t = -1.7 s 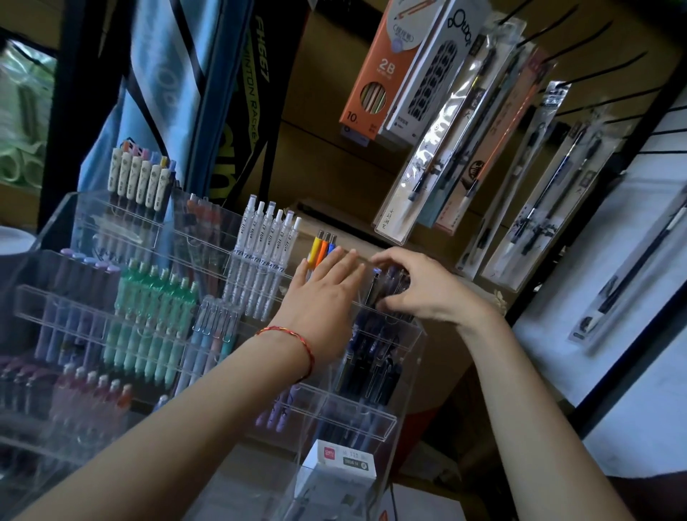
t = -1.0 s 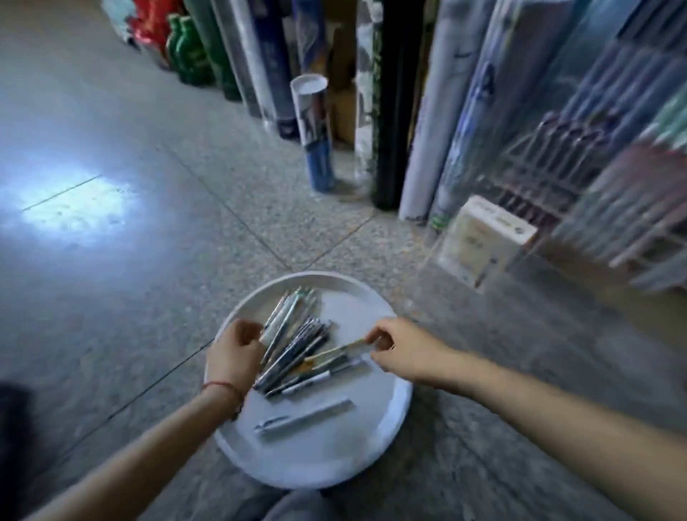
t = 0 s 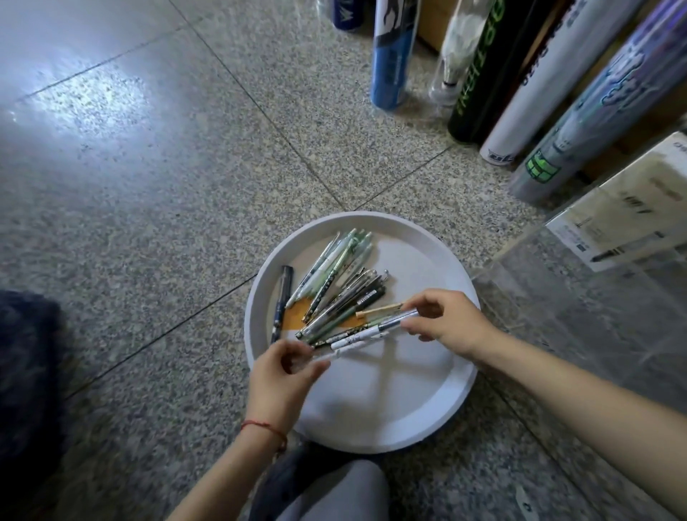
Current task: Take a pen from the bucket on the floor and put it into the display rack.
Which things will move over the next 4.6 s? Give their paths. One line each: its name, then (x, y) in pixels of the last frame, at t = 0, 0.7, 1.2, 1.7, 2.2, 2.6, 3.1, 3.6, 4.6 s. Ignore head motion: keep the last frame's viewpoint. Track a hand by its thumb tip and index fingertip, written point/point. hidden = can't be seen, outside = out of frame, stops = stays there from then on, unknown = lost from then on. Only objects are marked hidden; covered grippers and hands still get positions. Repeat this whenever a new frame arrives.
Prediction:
white pen with grey cap: (372, 331) (407, 308) (424, 319) (434, 327) outside hidden hidden hidden hidden
white patterned pen with clear cap: (339, 352) (381, 342) (396, 361) (421, 375) outside hidden hidden hidden hidden
left hand: (324, 358)/(311, 352) (363, 277)/(381, 263) (391, 302)/(410, 291) (429, 323)/(444, 297) outside unknown
right hand: (398, 322)/(400, 312) (397, 255)/(383, 244) (398, 263)/(386, 251) (435, 263)/(427, 251) outside unknown

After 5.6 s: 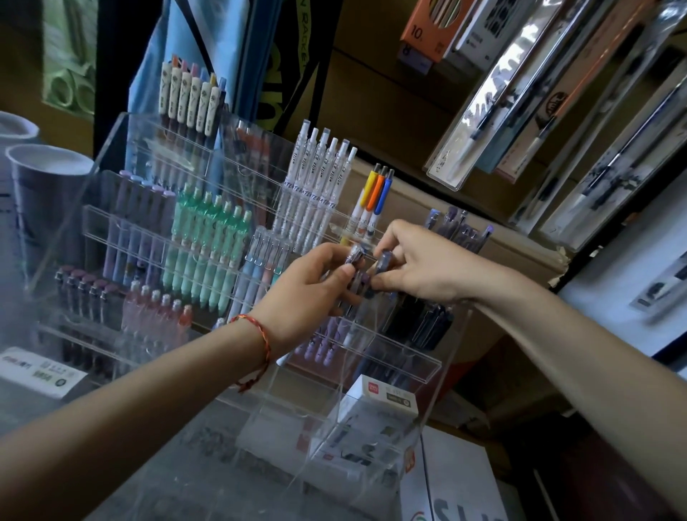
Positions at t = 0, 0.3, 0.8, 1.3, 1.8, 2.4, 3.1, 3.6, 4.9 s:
white pen with grey cap: (370, 283) (380, 285) (378, 283) (374, 284) hidden hidden (361, 309) stops
white patterned pen with clear cap: (335, 292) (343, 282) (346, 280) (344, 275) (339, 272) (363, 363) (405, 254) (375, 301) hidden
left hand: (351, 259)/(369, 258) (355, 268)/(369, 264) (354, 269)/(369, 264) (352, 271)/(366, 267) (349, 272)/(367, 254) (385, 308)/(418, 312) (346, 293)/(359, 232) (338, 316)/(359, 243) outside
right hand: (362, 283)/(371, 256) (371, 278)/(372, 276) (362, 277)/(364, 273) (375, 258)/(362, 271) (370, 305)/(347, 283) (382, 285)/(372, 288) (411, 249)/(401, 225) (372, 301)/(368, 288) outside

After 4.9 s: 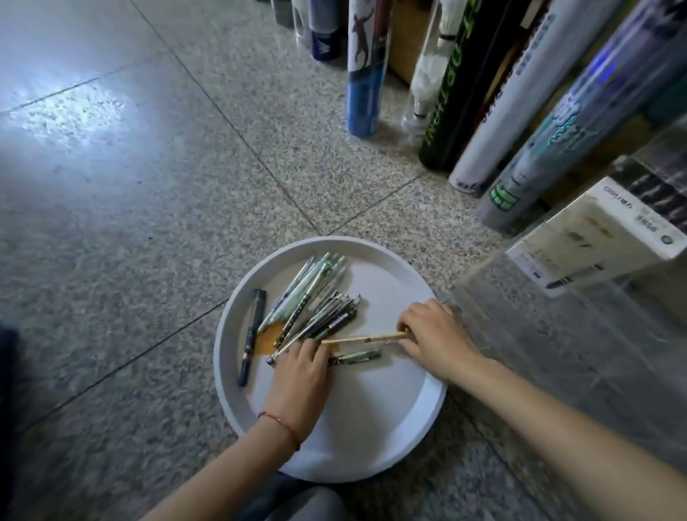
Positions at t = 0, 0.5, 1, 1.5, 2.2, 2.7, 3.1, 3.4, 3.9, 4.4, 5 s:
cream yellow pen: (367, 338) (420, 301) outside hidden outside outside stops
black floral pen with green cap: (346, 360) (361, 368) outside outside outside outside outside outside outside outside outside
left hand: (328, 376)/(329, 364) (374, 367)/(401, 369) unknown
right hand: (396, 332)/(394, 322) (442, 296)/(433, 282) outside unknown

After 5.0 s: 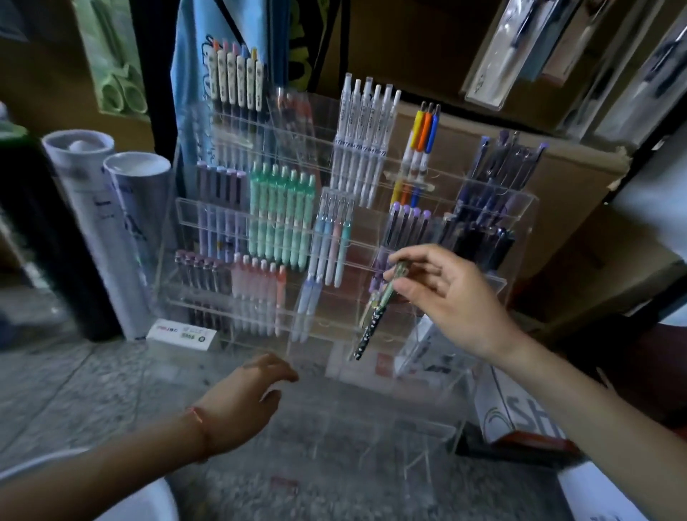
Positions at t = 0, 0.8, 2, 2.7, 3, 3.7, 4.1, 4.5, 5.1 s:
black floral pen with green cap: (379, 312) (231, 361) (227, 374) stops
second black floral pen with green cap: hidden hidden hidden outside outside outside outside outside (171, 359)
third black floral pen with green cap: hidden hidden hidden outside outside outside outside outside (100, 365)
left hand: (282, 378)/(307, 365) (196, 357)/(202, 346) outside outside outside outside outside outside (116, 416)/(139, 419)
right hand: (391, 281)/(387, 259) (225, 353)/(222, 337) (84, 500)/(48, 484) outside outside outside outside outside (186, 304)/(187, 288)

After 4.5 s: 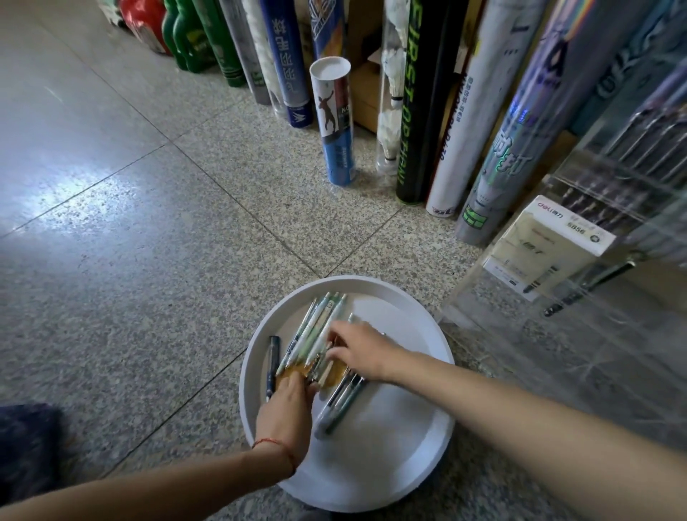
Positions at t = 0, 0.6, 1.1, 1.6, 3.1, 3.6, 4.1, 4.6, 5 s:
second black floral pen with green cap: (324, 362) outside (640, 268) (590, 296) stops
third black floral pen with green cap: (315, 363) (644, 229) (631, 252) (627, 283) (625, 279) (598, 300) stops
teal pen with black cap: (345, 404) (345, 404) (345, 404) (345, 404) (345, 404) (345, 404) (359, 383) (360, 373) (356, 358)
left hand: (313, 377)/(312, 384) (588, 296)/(563, 306) (585, 298)/(585, 309) (595, 326)/(578, 343) (571, 301)/(609, 229) (342, 368)/(337, 348) (342, 411)/(328, 391) (315, 390)/(306, 365) (271, 368)/(260, 368)
right hand: (327, 347)/(327, 345) outside (649, 272)/(675, 250) (647, 275)/(670, 218) (628, 282)/(653, 263) (469, 360)/(451, 326) (378, 365)/(376, 346) (378, 342)/(378, 341) (379, 300)/(384, 310)

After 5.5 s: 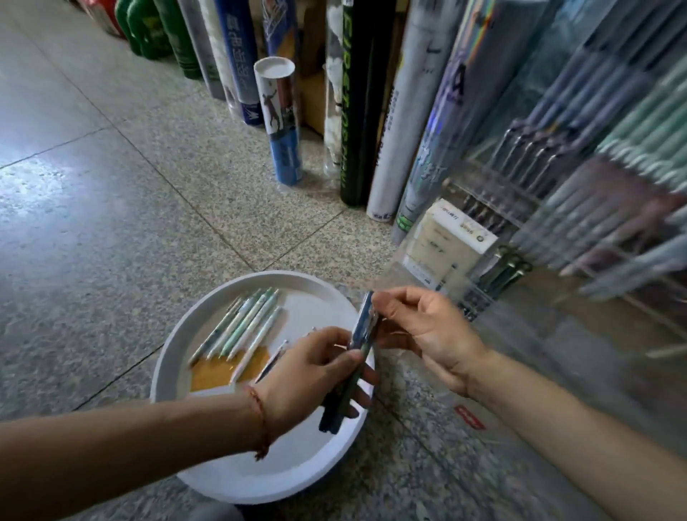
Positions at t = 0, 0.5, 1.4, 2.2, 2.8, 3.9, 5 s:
teal pen with black cap: (354, 371) outside hidden hidden outside outside outside
dark blue pen: (348, 360) (657, 323) hidden outside outside outside outside
left hand: (358, 346)/(370, 348) (598, 336)/(625, 345) unknown
right hand: (370, 298)/(368, 305) outside unknown

